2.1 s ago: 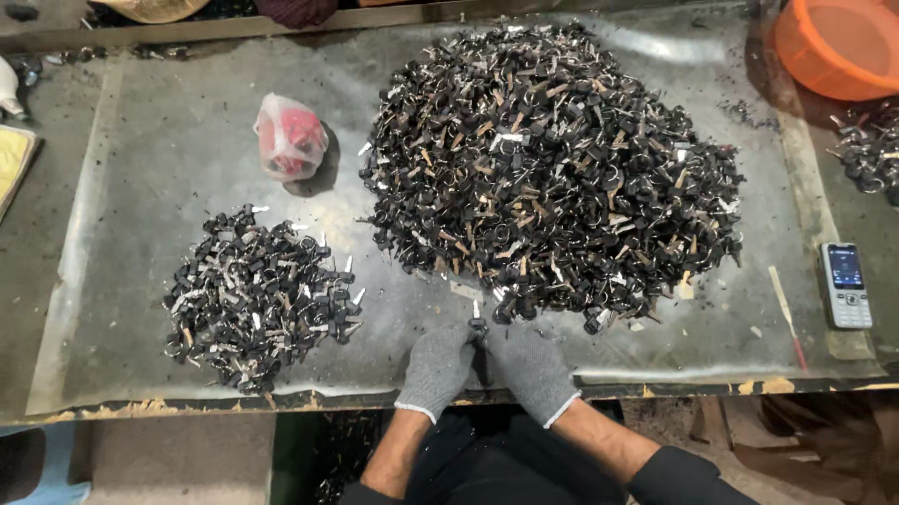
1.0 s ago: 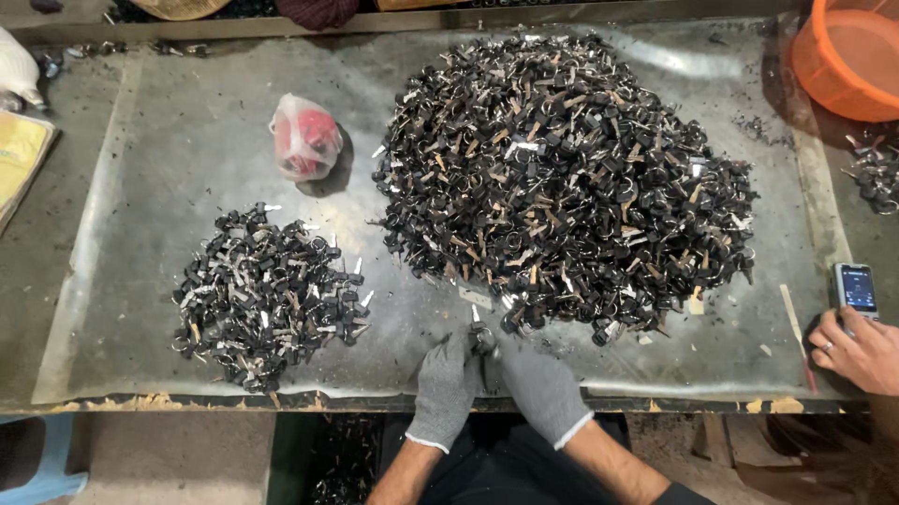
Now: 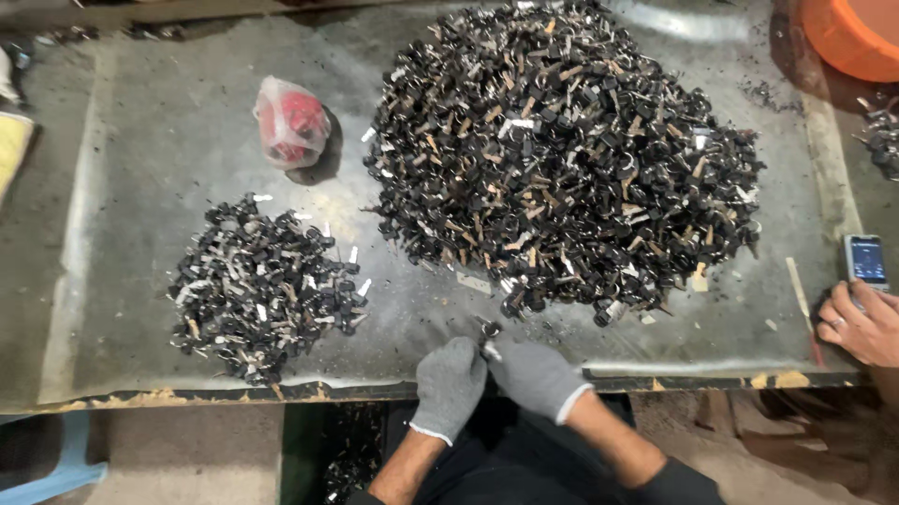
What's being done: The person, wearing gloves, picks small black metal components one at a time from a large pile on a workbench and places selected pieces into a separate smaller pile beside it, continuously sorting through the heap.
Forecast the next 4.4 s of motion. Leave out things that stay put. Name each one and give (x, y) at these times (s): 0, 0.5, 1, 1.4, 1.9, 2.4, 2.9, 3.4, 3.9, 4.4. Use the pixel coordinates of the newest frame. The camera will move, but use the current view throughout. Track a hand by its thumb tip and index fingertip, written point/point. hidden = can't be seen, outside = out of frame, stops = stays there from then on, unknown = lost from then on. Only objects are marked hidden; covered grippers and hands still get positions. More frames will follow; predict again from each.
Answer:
small metal scraping blade: (493, 352) (505, 338) (521, 340) (535, 351) (618, 354) (724, 358) (534, 341) (507, 353) (503, 349) (500, 346)
black-headed keys on a ring: hidden hidden hidden hidden (505, 349) (494, 346) (509, 361) (489, 338) stops
left hand: (477, 355)/(473, 356) (392, 323)/(381, 314) (467, 308)/(471, 313) (495, 344)/(495, 330) (488, 364)/(502, 351) (487, 353)/(488, 334) (503, 369)/(501, 352) (486, 356)/(485, 342) (482, 353)/(481, 348) (480, 351)/(472, 322)
right hand: (494, 357)/(505, 347) (502, 353)/(511, 335) (513, 356)/(526, 329) (517, 366)/(528, 337) (669, 334)/(677, 336) (674, 368)/(664, 351) (519, 364)/(520, 334) (502, 366)/(506, 334) (518, 353)/(519, 339) (505, 363)/(512, 333)

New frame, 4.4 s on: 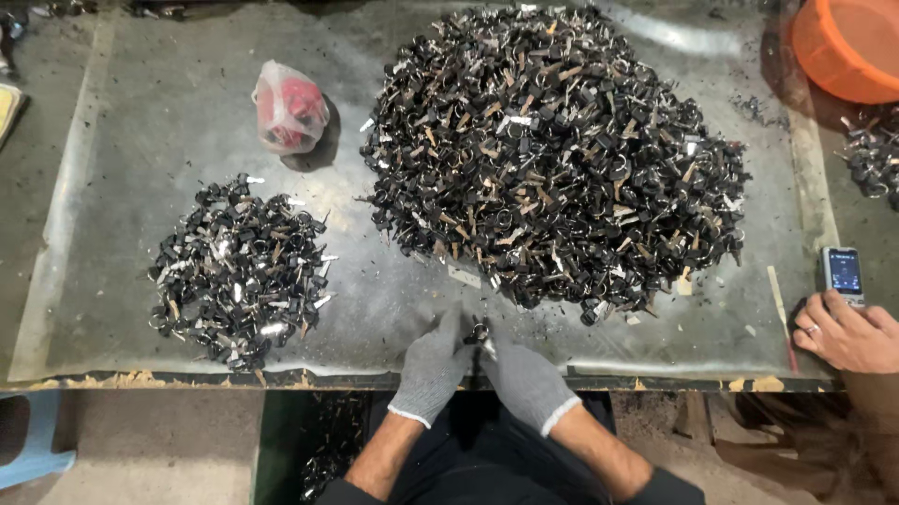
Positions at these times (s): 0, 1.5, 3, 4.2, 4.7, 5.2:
left hand: (467, 348)/(461, 318) (460, 353)/(472, 329) (462, 348)/(460, 347) (470, 331)/(475, 308) (461, 334)/(461, 324) (460, 335)/(463, 326)
right hand: (492, 361)/(500, 332) (488, 355)/(495, 348) (495, 350)/(502, 342) (483, 366)/(492, 353) (477, 346)/(488, 327) (490, 335)/(497, 328)

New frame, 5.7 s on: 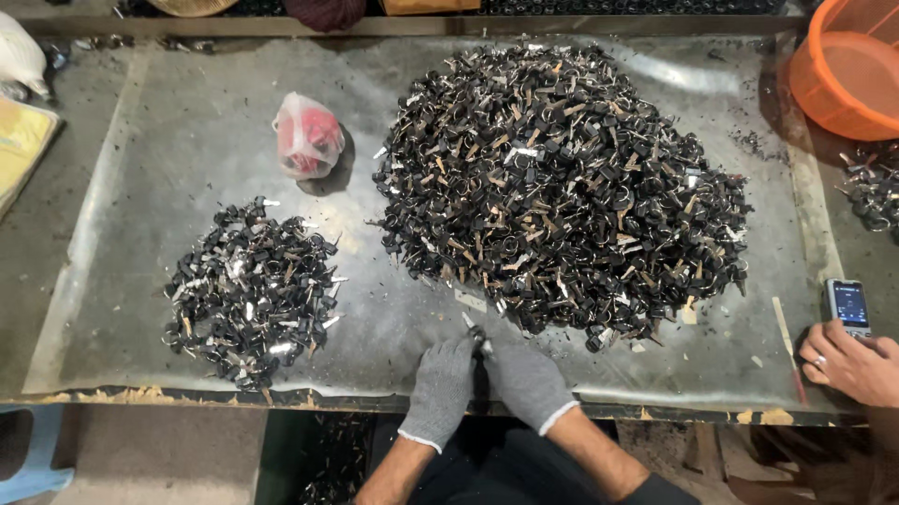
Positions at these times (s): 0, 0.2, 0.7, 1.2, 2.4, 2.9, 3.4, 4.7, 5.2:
small metal scraping blade: (486, 348) (486, 351) (485, 359) (488, 360) (510, 386) (529, 377) (514, 362) (503, 372) (493, 360)
black-headed keys on a ring: hidden hidden hidden hidden hidden (503, 397) (496, 361) (496, 337) (490, 345)
left hand: (465, 364)/(468, 341) (463, 365)/(473, 337) (466, 364)/(465, 357) (468, 368)/(468, 366) (493, 398)/(489, 396) (494, 409)/(501, 400) (481, 374)/(487, 367) (487, 360)/(483, 332) (477, 362)/(480, 353)
right hand: (493, 363)/(502, 345) (494, 374)/(497, 351) (488, 367)/(501, 356) (489, 372)/(498, 369) (491, 417)/(487, 386) (513, 406)/(509, 395) (507, 375)/(508, 352) (503, 380)/(512, 373) (502, 374)/(513, 362)

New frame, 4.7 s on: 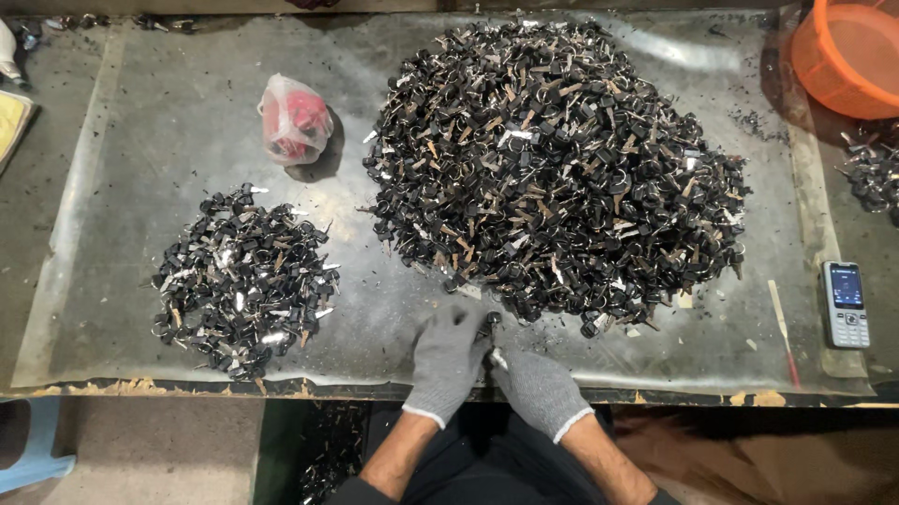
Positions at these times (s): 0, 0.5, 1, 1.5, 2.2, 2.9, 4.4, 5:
black-headed keys on a ring: (492, 323) (485, 331) (485, 329) (483, 327) (481, 330) (485, 340) hidden hidden
left hand: (482, 346)/(478, 318) (472, 348)/(475, 339) (472, 350)/(475, 337) (473, 348)/(476, 336) (469, 352)/(468, 342) (472, 359)/(471, 354) (469, 345)/(467, 339) (465, 348)/(458, 325)
right hand: (499, 366)/(507, 358) (498, 359)/(509, 347) (497, 357)/(508, 345) (494, 356)/(504, 345) (491, 355)/(501, 336) (495, 358)/(506, 341) (503, 355)/(502, 337) (488, 355)/(498, 349)

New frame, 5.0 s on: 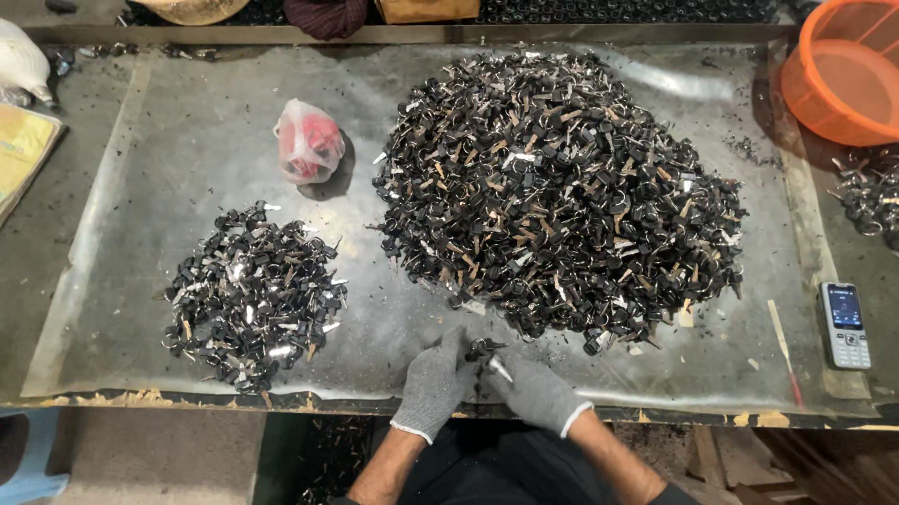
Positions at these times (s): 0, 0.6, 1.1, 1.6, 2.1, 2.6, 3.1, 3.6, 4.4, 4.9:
black-headed keys on a ring: hidden hidden hidden hidden hidden hidden (489, 370) (484, 339) stops
left hand: (469, 366)/(463, 343) (469, 368)/(472, 352) (465, 368)/(470, 347) (471, 377)/(469, 377) (453, 359)/(444, 367) (475, 352)/(483, 334) (479, 380)/(480, 370) (475, 366)/(476, 355) stops
right hand: (492, 372)/(503, 367) (491, 372)/(501, 359) (483, 370)/(490, 353) (495, 383)/(504, 372) (493, 377)/(506, 365) (500, 383)/(507, 346) (499, 380)/(498, 337) (489, 377)/(500, 369) (497, 375)/(505, 359) (496, 371)/(505, 358)

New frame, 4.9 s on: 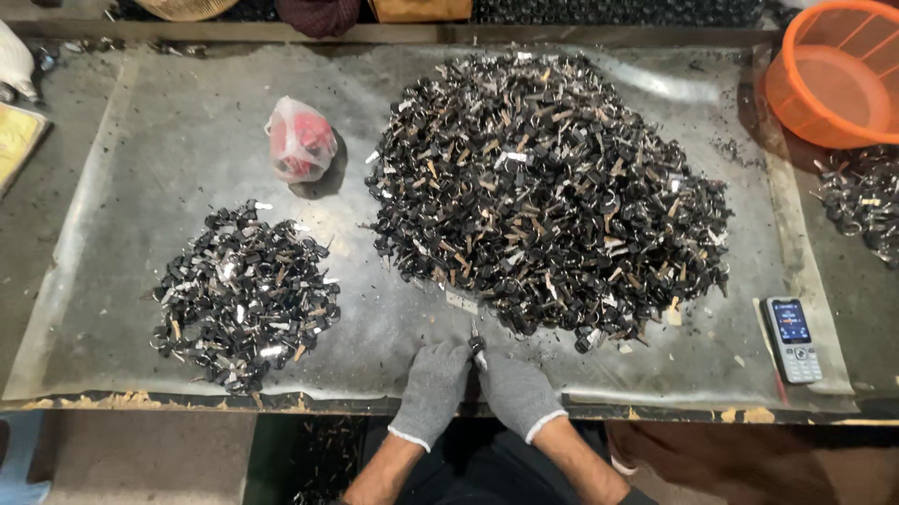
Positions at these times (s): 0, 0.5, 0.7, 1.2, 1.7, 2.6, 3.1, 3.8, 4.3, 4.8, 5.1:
small metal scraping blade: (480, 359) (480, 363) (479, 368) (484, 360) (480, 392) (481, 368) (482, 355) (480, 353) (475, 366) (486, 356) (487, 352)
left hand: (459, 369)/(466, 348) (458, 371)/(464, 348) (458, 371)/(461, 358) (462, 372)/(458, 374) (456, 364)/(468, 326) (463, 359)/(464, 351) (462, 363)/(464, 352) (457, 364)/(460, 346) (462, 373)/(458, 371) (435, 341)/(427, 346) (465, 291)/(464, 270)
right hand: (488, 370)/(497, 357) (478, 373)/(483, 356) (484, 378)/(493, 365) (483, 380)/(489, 359) (481, 407)/(485, 374) (490, 366)/(496, 358) (488, 367)/(495, 332) (477, 370)/(482, 357) (488, 375)/(495, 369) (485, 372)/(496, 355) (484, 370)/(495, 353)

